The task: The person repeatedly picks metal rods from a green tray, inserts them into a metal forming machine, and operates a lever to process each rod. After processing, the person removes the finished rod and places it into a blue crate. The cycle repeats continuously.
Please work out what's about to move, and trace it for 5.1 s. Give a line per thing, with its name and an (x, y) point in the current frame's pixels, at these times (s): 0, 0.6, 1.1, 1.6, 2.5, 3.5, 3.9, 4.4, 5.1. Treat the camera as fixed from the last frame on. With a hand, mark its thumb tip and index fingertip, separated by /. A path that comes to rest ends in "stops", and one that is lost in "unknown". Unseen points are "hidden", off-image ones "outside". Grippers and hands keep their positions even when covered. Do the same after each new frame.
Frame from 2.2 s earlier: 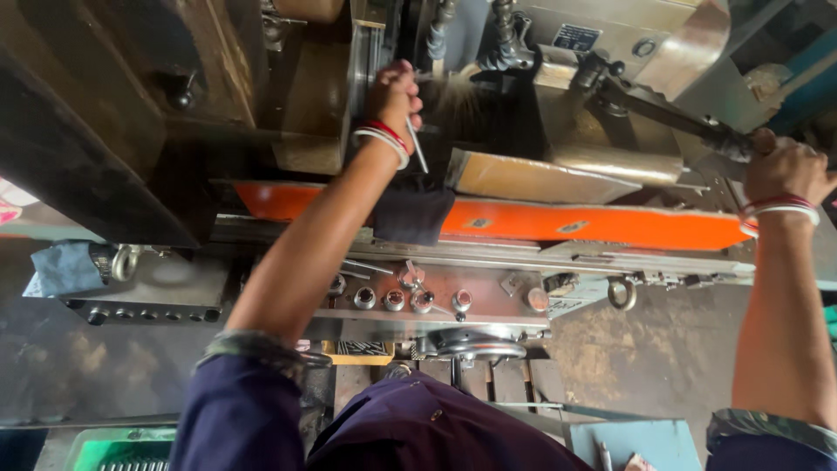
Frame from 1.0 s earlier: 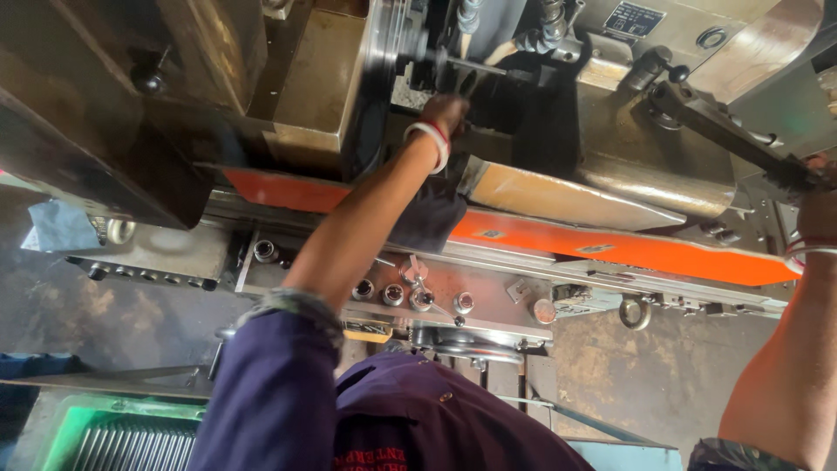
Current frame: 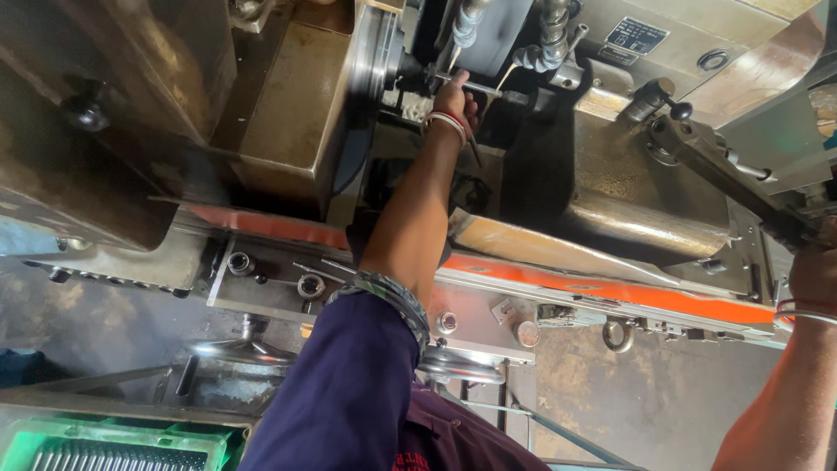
shiny steel rod: (473, 86) (475, 88) (468, 121) (452, 104) (457, 101) (451, 99) stops
shiny steel rod: (473, 147) (479, 144) (487, 135) (469, 100) (478, 88) (470, 89) stops
left hand: (467, 58)/(468, 82) (448, 54)/(465, 73) (450, 87)/(462, 82) (439, 72)/(443, 73) (432, 62)/(449, 58) (432, 67)/(436, 60) (432, 67)/(437, 60) (430, 64)/(437, 56) (430, 71)/(437, 64)
right hand: (825, 225)/(820, 232) (806, 247)/(821, 245) (803, 227)/(820, 217) (813, 217)/(827, 226) (827, 218)/(818, 229) (821, 238)/(815, 257) (815, 253)/(811, 278) (807, 258)/(812, 279) (810, 254)/outside

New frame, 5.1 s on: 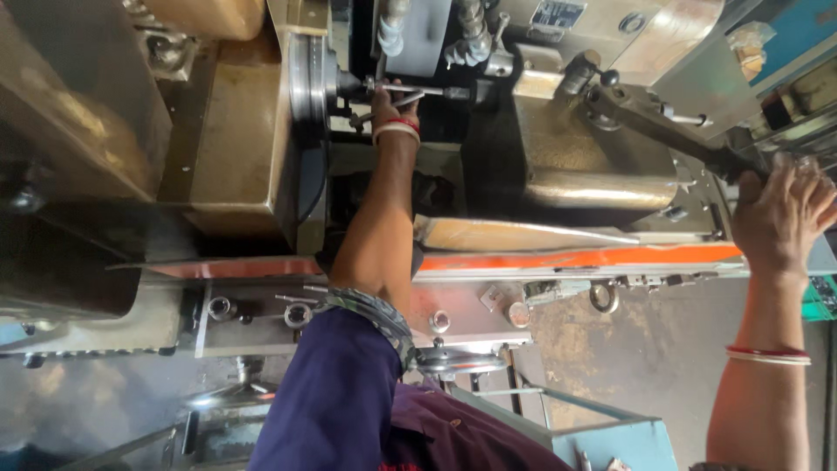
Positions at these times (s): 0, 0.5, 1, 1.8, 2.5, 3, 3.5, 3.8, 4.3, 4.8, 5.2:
shiny steel rod: (395, 105) (380, 95) (277, 255) outside outside outside outside outside hidden hidden hidden
left hand: (371, 81)/(377, 73) (412, 87)/(410, 89) (46, 415)/(57, 411) outside outside outside outside outside outside outside outside
right hand: (755, 185)/(783, 173) (374, 354)/(367, 334) (270, 355)/(265, 327) outside outside outside outside outside outside outside outside

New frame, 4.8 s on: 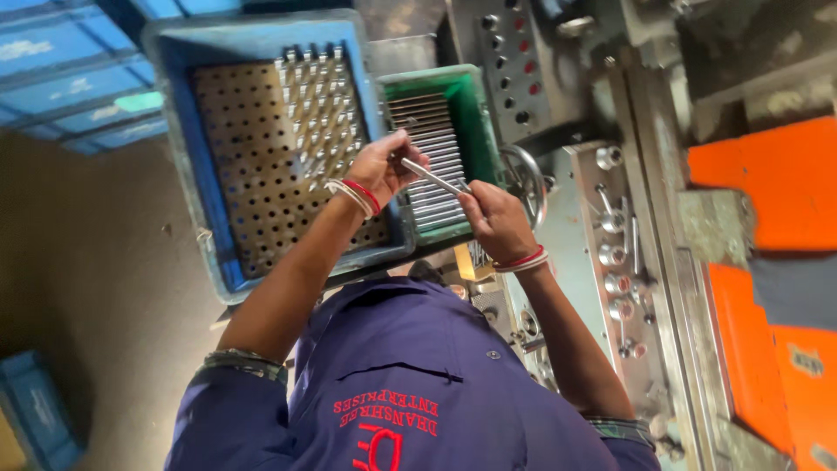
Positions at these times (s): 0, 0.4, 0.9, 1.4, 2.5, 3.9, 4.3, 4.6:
shiny steel rod: (433, 178) (469, 189) (481, 188) (492, 190) (561, 157) hidden hidden hidden
left hand: (399, 128)/(408, 147) (464, 135)/(468, 139) (494, 163)/(476, 184) (523, 159)/(500, 186) (620, 109)/(615, 112) outside outside outside
right hand: (463, 195)/(473, 204) (467, 214)/(479, 211) (497, 217)/(499, 211) (499, 215)/(501, 244) (588, 450)/(587, 452) outside outside outside

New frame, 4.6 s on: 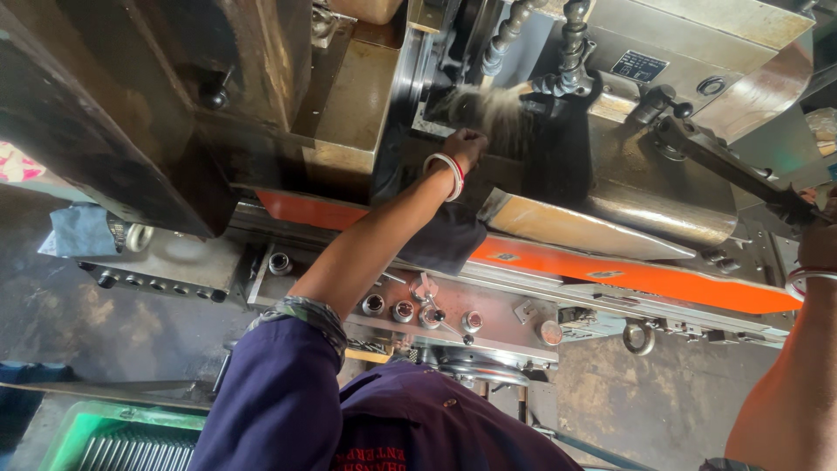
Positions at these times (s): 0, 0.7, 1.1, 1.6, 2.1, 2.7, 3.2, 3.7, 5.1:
long dark machine lever: (735, 170) (738, 177) (735, 184) (738, 183) (742, 188) (736, 189) (740, 187) (743, 185) hidden
shiny steel rod: hidden (501, 102) (498, 105) (500, 105) (500, 105) (486, 120) (484, 116) (483, 113) hidden
shiny steel rod: hidden (498, 154) (498, 151) (495, 157) (498, 151) (506, 144) (501, 125) (496, 105) hidden
left hand: (491, 133)/(489, 134) (496, 76)/(501, 94) (484, 72)/(491, 86) (488, 81)/(492, 100) (473, 75)/(492, 86) (469, 89)/(482, 93) (468, 94)/(472, 114) (464, 88)/(468, 86) (153, 305)/(160, 301)
right hand: (830, 185)/(822, 183) (836, 208)/(828, 228) outside/(832, 238) (823, 224)/(827, 234) (817, 230)/(831, 237) (791, 242)/(799, 247) unknown

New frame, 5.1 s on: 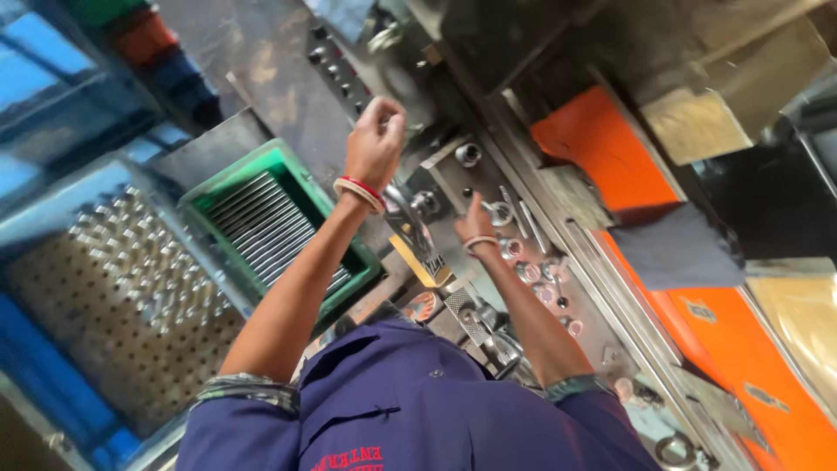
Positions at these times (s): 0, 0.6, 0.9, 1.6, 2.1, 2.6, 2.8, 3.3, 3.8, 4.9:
shiny steel rod: hidden (349, 205) (288, 251) (228, 314) (239, 302) (239, 302) hidden hidden hidden hidden
shiny steel rod: hidden hidden hidden hidden hidden (304, 280) (299, 273) (248, 276) (300, 278) (304, 282)
left hand: (398, 114)/(400, 115) (341, 157)/(338, 173) (327, 192)/(325, 207) (234, 308)/(225, 310) (232, 300)/(234, 305) (233, 301)/(238, 307) (235, 291)/(231, 301) (175, 242)/(203, 263) (267, 224)/(282, 222) (301, 243)/(304, 270)
right hand: (452, 213)/(474, 183) (372, 181)/(368, 205) (322, 224)/(341, 223) (322, 260)/(326, 261) (304, 284)/(310, 280) (300, 288)/(303, 280) (293, 280)/(293, 269) (282, 285)/(299, 286) (298, 314)/(313, 295) (325, 302)/(342, 330)

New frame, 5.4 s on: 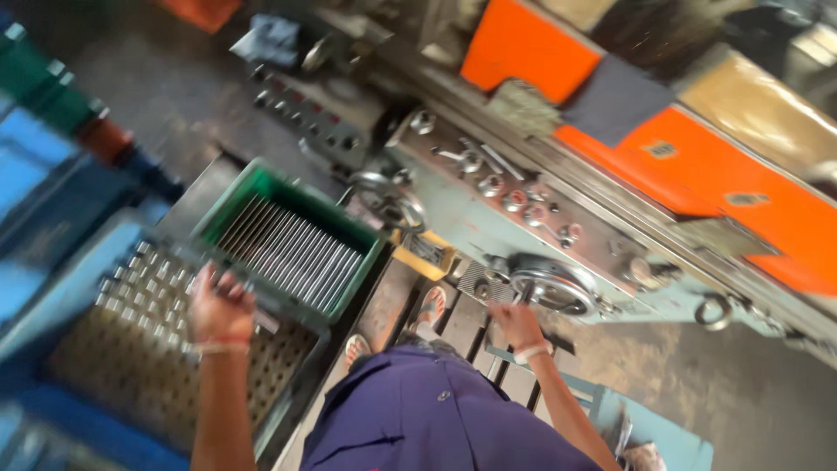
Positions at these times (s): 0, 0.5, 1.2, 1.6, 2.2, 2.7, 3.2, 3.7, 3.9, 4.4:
shiny steel rod: (256, 314) (363, 149) (634, 45) hidden hidden hidden hidden (657, 90) stops
left hand: (203, 269)/(212, 266) (357, 77)/(356, 79) outside (660, 47)/(657, 48) (660, 68)/(659, 68) (657, 78)/(654, 77) (707, 32)/(697, 43) (687, 1)/(685, 22) (680, 7)/(676, 22) (687, 7)/(679, 31)
right hand: (490, 304)/(499, 319) (616, 329)/(623, 336) outside outside outside outside outside unknown

